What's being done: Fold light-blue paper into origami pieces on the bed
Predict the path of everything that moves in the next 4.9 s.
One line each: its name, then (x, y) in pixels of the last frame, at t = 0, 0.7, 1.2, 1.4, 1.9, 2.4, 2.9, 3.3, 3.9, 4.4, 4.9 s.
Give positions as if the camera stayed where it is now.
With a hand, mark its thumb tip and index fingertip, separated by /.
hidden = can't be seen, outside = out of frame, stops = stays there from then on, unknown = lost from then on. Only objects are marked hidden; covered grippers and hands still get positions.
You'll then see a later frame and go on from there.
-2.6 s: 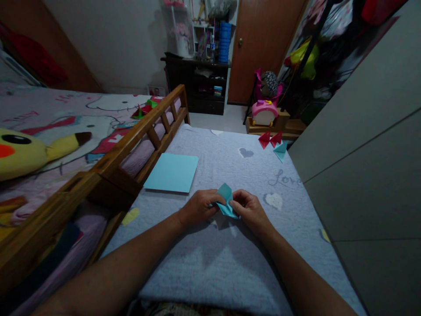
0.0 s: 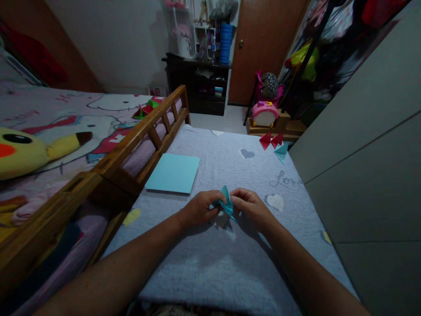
left hand: (219, 209)/(225, 210) (218, 211)/(223, 212) (217, 210)/(224, 209) (221, 205)/(225, 206) (222, 195)/(221, 196) (214, 222)/(220, 175) (214, 210)/(224, 184) (217, 207)/(223, 204) (216, 209)/(225, 209) (217, 211)/(227, 211) (216, 213)/(230, 206)

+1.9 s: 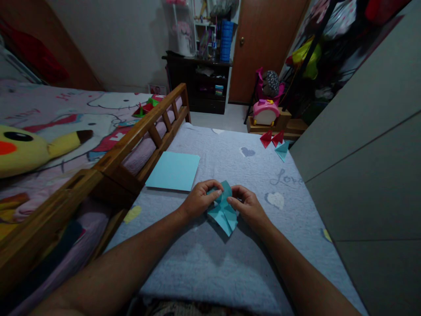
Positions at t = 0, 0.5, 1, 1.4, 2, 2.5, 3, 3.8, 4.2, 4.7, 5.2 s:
light-blue folded origami paper: (224, 209) (222, 203) (224, 198) (225, 197) (225, 201) (225, 208) (226, 204) (227, 207) stops
left hand: (223, 192)/(222, 194) (215, 220)/(220, 173) (215, 208)/(224, 182) (218, 205)/(224, 202) (217, 207)/(225, 207) (217, 208)/(228, 209) (217, 210)/(230, 203) (217, 212)/(231, 207) (218, 213)/(232, 208) (217, 214)/(232, 210) (220, 211)/(231, 208)
right hand: (226, 199)/(226, 196) (227, 193)/(228, 194) (227, 197)/(225, 194) (230, 193)/(227, 197) (231, 192)/(228, 200) (228, 196)/(228, 199) (229, 195)/(231, 199) (231, 195)/(230, 197) (230, 194)/(232, 200) stops

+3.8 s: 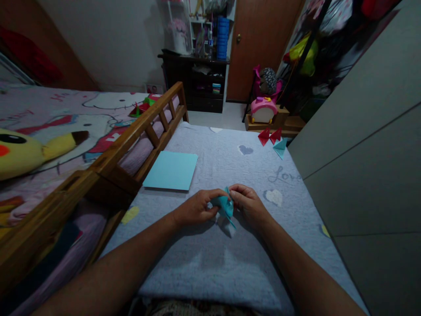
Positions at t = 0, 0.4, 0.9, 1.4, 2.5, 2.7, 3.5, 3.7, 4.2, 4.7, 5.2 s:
left hand: (216, 210)/(229, 205) (216, 211)/(230, 206) (216, 212)/(230, 208) (219, 210)/(230, 206) stops

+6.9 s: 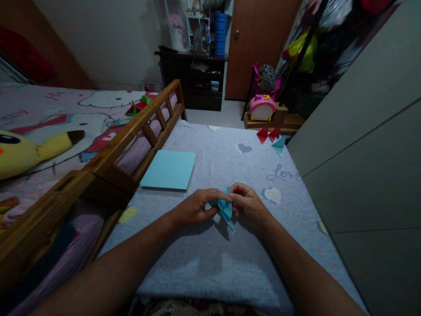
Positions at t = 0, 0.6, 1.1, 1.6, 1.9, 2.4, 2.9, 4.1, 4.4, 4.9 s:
left hand: (217, 210)/(232, 204) (217, 211)/(229, 211) (215, 212)/(229, 212) (217, 213)/(230, 212) (216, 213)/(230, 211) (216, 213)/(229, 213) (215, 213)/(231, 211) (216, 216)/(230, 215) (217, 215)/(229, 215) (215, 206)/(227, 199)
right hand: (228, 195)/(231, 197) (229, 195)/(229, 197) (229, 194)/(229, 197) (230, 193)/(228, 196) (230, 192)/(228, 197) (227, 192)/(228, 199) (228, 194)/(228, 199) (228, 192)/(229, 198) (232, 187)/(233, 197) (227, 193)/(230, 197)

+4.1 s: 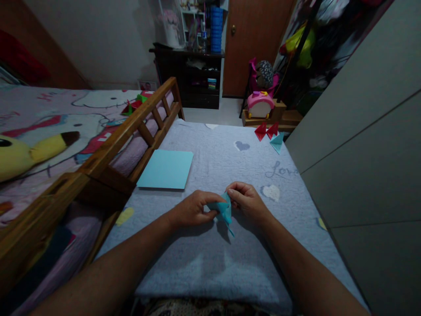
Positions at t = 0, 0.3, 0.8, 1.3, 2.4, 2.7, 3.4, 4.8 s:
light-blue folded origami paper: (224, 208) (225, 208) (222, 201) (221, 201) (220, 201) (223, 210) (222, 209) (219, 206)
left hand: (215, 214)/(228, 213) (215, 214)/(228, 213) (213, 204)/(225, 197) (215, 210)/(225, 198) (213, 207)/(229, 188) (214, 197)/(223, 180) (220, 185)/(220, 182) (216, 178)/(214, 182)

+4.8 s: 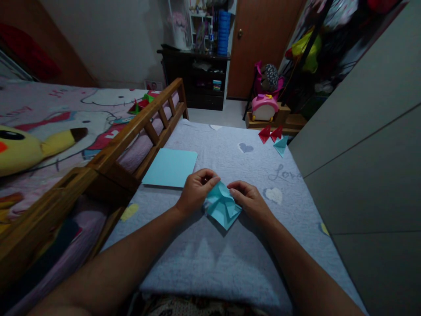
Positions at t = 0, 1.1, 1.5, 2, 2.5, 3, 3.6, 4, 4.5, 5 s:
light-blue folded origami paper: (222, 206) (219, 201) (217, 204) (219, 201) (218, 203) (224, 185) (228, 194) stops
left hand: (220, 179)/(217, 182) (220, 201)/(227, 191) (223, 196)/(222, 196) (212, 198)/(226, 187) (214, 191)/(220, 195) (212, 177)/(214, 175) (216, 193)/(224, 191) (216, 193)/(226, 185) (215, 192)/(225, 187) (219, 192)/(224, 188)
right hand: (230, 191)/(227, 191) (230, 197)/(224, 196) (225, 200)/(225, 199) (231, 196)/(228, 196) (227, 199)/(224, 195) (235, 197)/(238, 171) (241, 202)/(235, 189) (239, 194)/(233, 192) (237, 190)/(232, 185) (233, 190)/(228, 187)

